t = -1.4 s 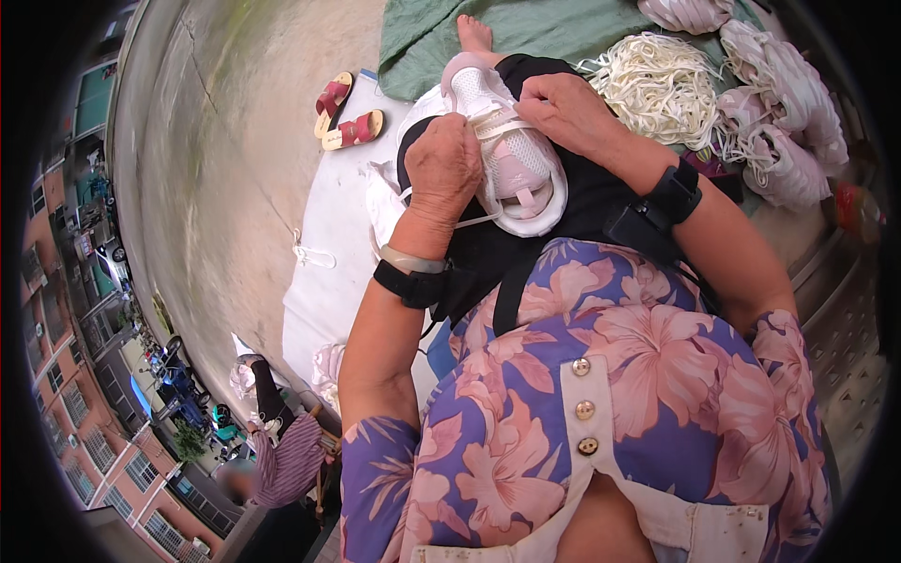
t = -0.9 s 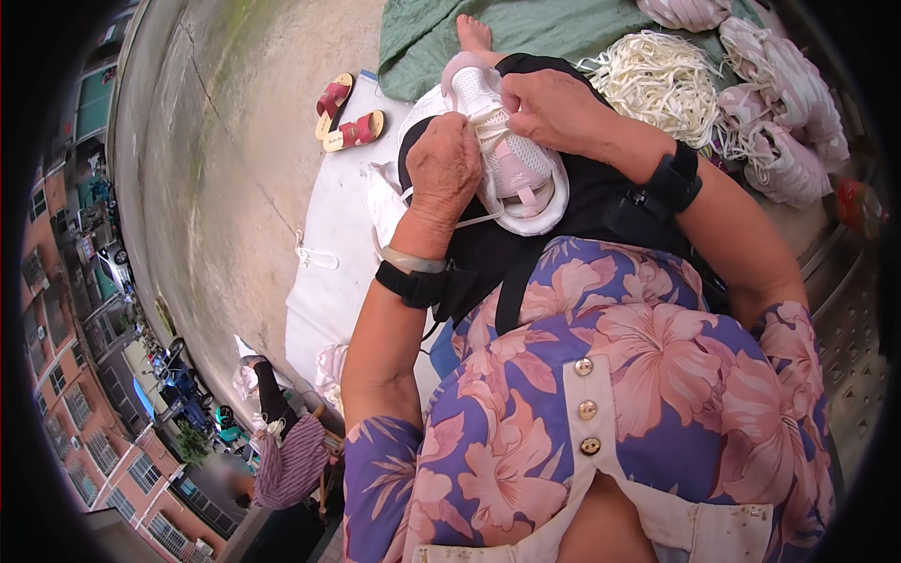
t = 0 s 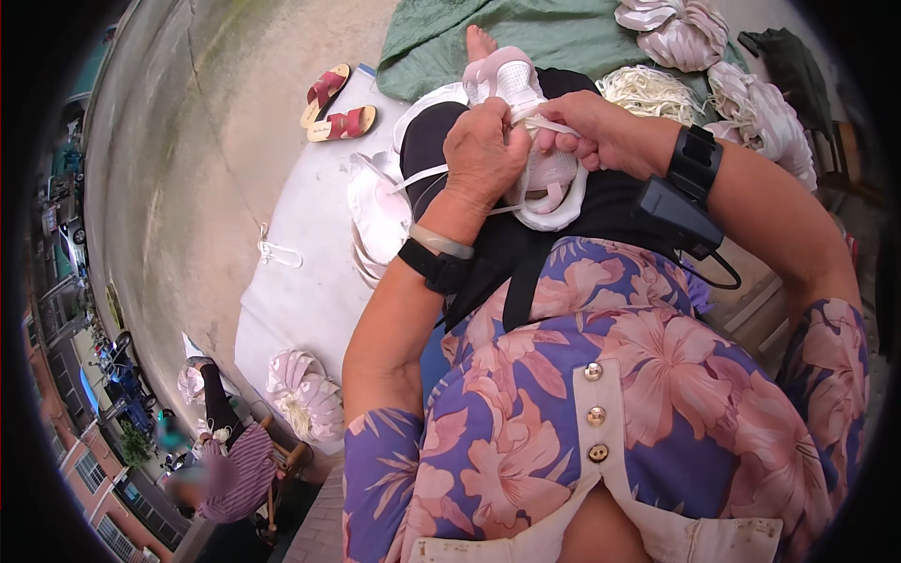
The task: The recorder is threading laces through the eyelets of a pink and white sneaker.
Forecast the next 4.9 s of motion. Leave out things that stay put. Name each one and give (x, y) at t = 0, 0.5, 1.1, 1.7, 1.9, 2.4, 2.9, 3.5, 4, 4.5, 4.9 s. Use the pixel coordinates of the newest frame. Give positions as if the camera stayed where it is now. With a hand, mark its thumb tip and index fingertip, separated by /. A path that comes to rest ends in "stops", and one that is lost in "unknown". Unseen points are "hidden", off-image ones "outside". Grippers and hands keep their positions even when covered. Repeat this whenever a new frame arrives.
white shoelace: (536, 124) (545, 122) (521, 114) (519, 131) (521, 132) (521, 134) (516, 137) (517, 130) stops
left hand: (517, 128)/(503, 123) (533, 129)/(521, 121) (513, 133)/(497, 133) (460, 239)/(450, 250) (432, 299)/(420, 311) (432, 330)/(419, 339) (434, 348)/(419, 356) (494, 136)/(495, 120) (505, 123)/(498, 124) (493, 164)/(476, 155) (495, 143)/(484, 130)
right hand: (543, 116)/(545, 142) (559, 124)/(566, 141) (543, 107)/(554, 103) (533, 116)/(542, 115) (526, 118)/(536, 117) (526, 113)/(531, 118) (527, 112)/(528, 109) (538, 148)/(525, 121) (535, 153)/(519, 124) (553, 135)/(551, 123) (562, 158)/(563, 153)

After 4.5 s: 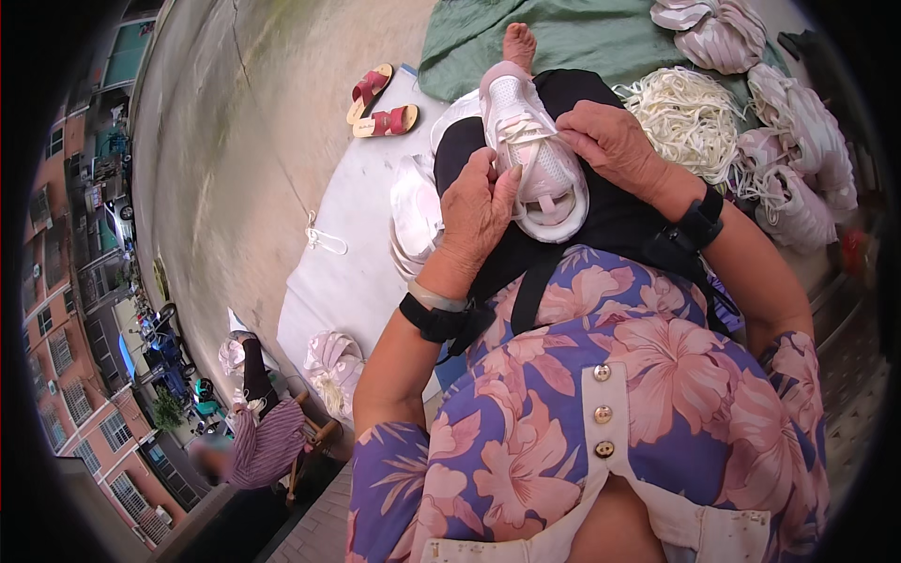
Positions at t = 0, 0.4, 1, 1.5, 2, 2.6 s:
left hand: (510, 170)/(495, 160) (512, 149)/(501, 136) (507, 152)/(492, 147) (523, 182)/(503, 178) (512, 179)/(510, 178) (484, 168)/(484, 168)
right hand: (567, 142)/(565, 130) (576, 164)/(575, 160) (588, 145)/(580, 137) (593, 140)/(587, 129) (548, 130)/(565, 141) (567, 137)/(570, 135)

